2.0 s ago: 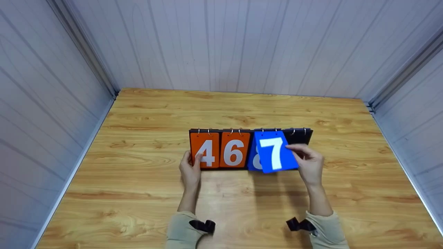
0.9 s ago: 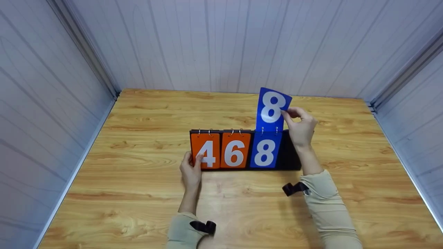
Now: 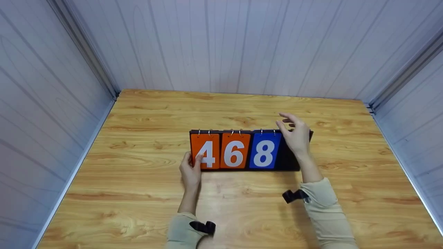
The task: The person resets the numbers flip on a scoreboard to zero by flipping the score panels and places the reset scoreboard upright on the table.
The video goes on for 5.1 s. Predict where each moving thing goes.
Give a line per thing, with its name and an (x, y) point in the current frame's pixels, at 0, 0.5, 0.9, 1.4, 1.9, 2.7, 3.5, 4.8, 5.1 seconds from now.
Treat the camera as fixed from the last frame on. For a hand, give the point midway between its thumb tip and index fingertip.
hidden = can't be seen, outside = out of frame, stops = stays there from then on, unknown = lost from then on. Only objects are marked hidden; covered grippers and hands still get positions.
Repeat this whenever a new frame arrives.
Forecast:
blue number 8 card: (264, 151) (264, 151) (264, 151) (262, 154) (266, 156) (271, 154) (272, 110) (266, 114) hidden
right hand: (276, 116) (286, 137) (275, 151) (270, 155) (275, 154) (282, 152) (281, 112) (273, 114) (280, 120)

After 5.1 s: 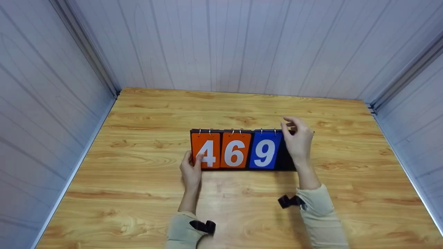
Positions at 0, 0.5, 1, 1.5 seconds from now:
right hand: (281, 119) (280, 144) (272, 154) (279, 156)

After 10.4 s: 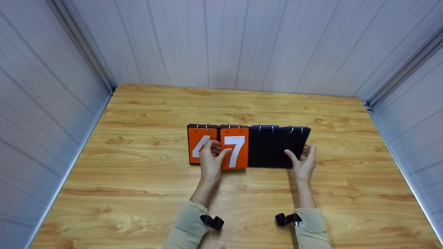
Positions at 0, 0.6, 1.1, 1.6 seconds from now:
orange number 7 card: (234, 149) (231, 151) (234, 151) (236, 131)
left hand: (224, 145) (221, 147) (220, 143) (221, 129)

